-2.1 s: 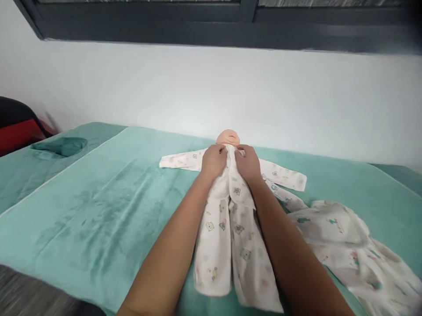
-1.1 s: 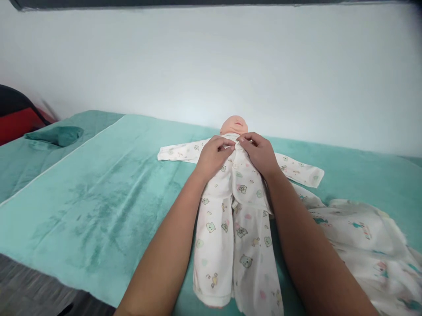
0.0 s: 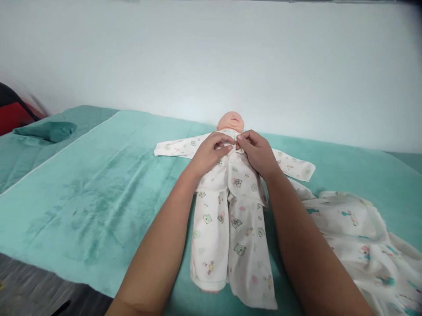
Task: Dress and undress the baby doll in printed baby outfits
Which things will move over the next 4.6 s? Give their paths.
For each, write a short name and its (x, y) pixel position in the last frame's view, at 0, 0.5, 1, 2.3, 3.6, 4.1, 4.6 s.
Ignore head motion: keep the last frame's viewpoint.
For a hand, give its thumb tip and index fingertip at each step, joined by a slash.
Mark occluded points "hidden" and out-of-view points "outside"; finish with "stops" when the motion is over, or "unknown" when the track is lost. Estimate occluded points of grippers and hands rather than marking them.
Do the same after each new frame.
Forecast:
baby doll: (231, 123) (231, 123) (231, 123) (231, 123) (239, 133) (229, 141) (236, 139)
bear-print baby shirt: (234, 169) (235, 169) (235, 170) (269, 166) (204, 167) (195, 168) (274, 182)
left hand: (231, 148)/(235, 146) (232, 166)/(238, 162) (239, 166)/(230, 164) (206, 144)/(205, 138) (178, 145)/(182, 148) (189, 148)/(191, 141) (219, 148)/(227, 139)
right hand: (238, 137)/(238, 146) (237, 149)/(237, 157) (236, 146)/(235, 152) (213, 166)/(206, 155) (215, 133)/(218, 129) (203, 136)/(202, 132) (267, 153)/(259, 140)

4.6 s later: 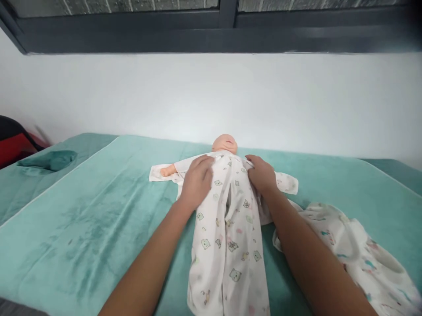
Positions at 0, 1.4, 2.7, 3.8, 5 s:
baby doll: (226, 158) (210, 161) (220, 178) stops
bear-print baby pants: (228, 228) (228, 228) (233, 239) (231, 259) (236, 262)
left hand: (208, 170)/(215, 161) (237, 165)/(237, 166) (209, 208)/(201, 209) outside/(210, 260) (212, 313)/(223, 280)
right hand: (254, 170)/(247, 158) (281, 158)/(285, 151) (238, 208)/(248, 216) (244, 304)/(244, 248) outside/(262, 300)

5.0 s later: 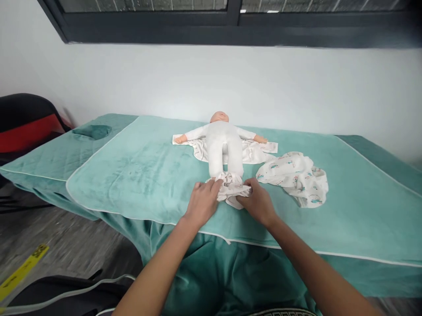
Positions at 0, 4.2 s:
baby doll: (224, 139) (161, 128)
bear-print baby pants: (231, 190) (181, 168)
left hand: (217, 196)/(223, 182) (149, 140)/(147, 138)

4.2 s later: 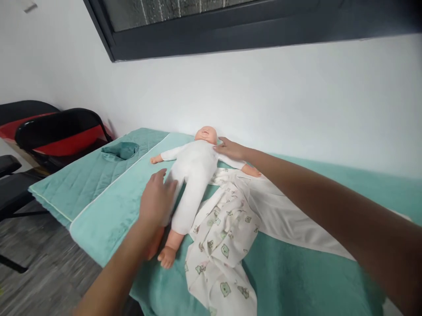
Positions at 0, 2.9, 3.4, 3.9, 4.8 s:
baby doll: (196, 165) (223, 214) stops

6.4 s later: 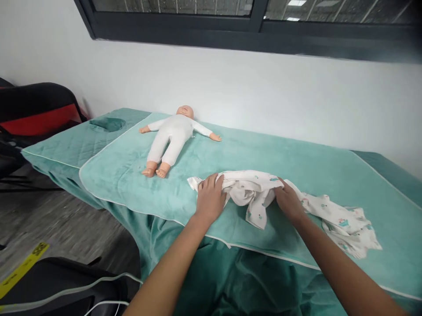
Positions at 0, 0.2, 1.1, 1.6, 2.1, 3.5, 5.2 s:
teal-print baby shirt: (247, 189) (248, 187) (243, 187) (261, 187) (265, 186) (239, 162) (243, 162)
left hand: (224, 193)/(224, 177) (218, 189)/(222, 180) (219, 164)/(224, 163) (218, 166)/(229, 157) (222, 161)/(225, 154) (227, 150)/(230, 145) (208, 146)/(207, 144)
right hand: (274, 183)/(266, 179) (284, 191)/(277, 186) (277, 169)/(265, 163) (294, 164)/(287, 160) (312, 165)/(300, 159) (251, 149)/(251, 147) (299, 157)/(303, 154)

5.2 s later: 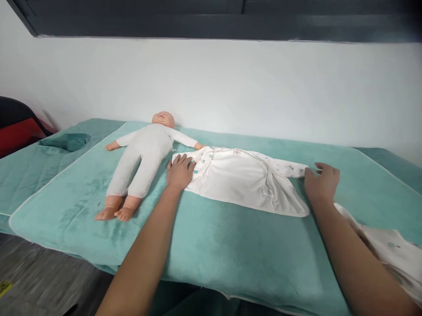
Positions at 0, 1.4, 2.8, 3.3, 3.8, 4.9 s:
left hand: (193, 164)/(193, 159) (186, 177)/(186, 172) (184, 182)/(188, 177) (182, 179)/(184, 174) stops
right hand: (307, 169)/(311, 164) (209, 203)/(208, 186) (219, 172)/(222, 163) (211, 176)/(211, 166) (212, 176)/(211, 170) (210, 167)/(211, 162)

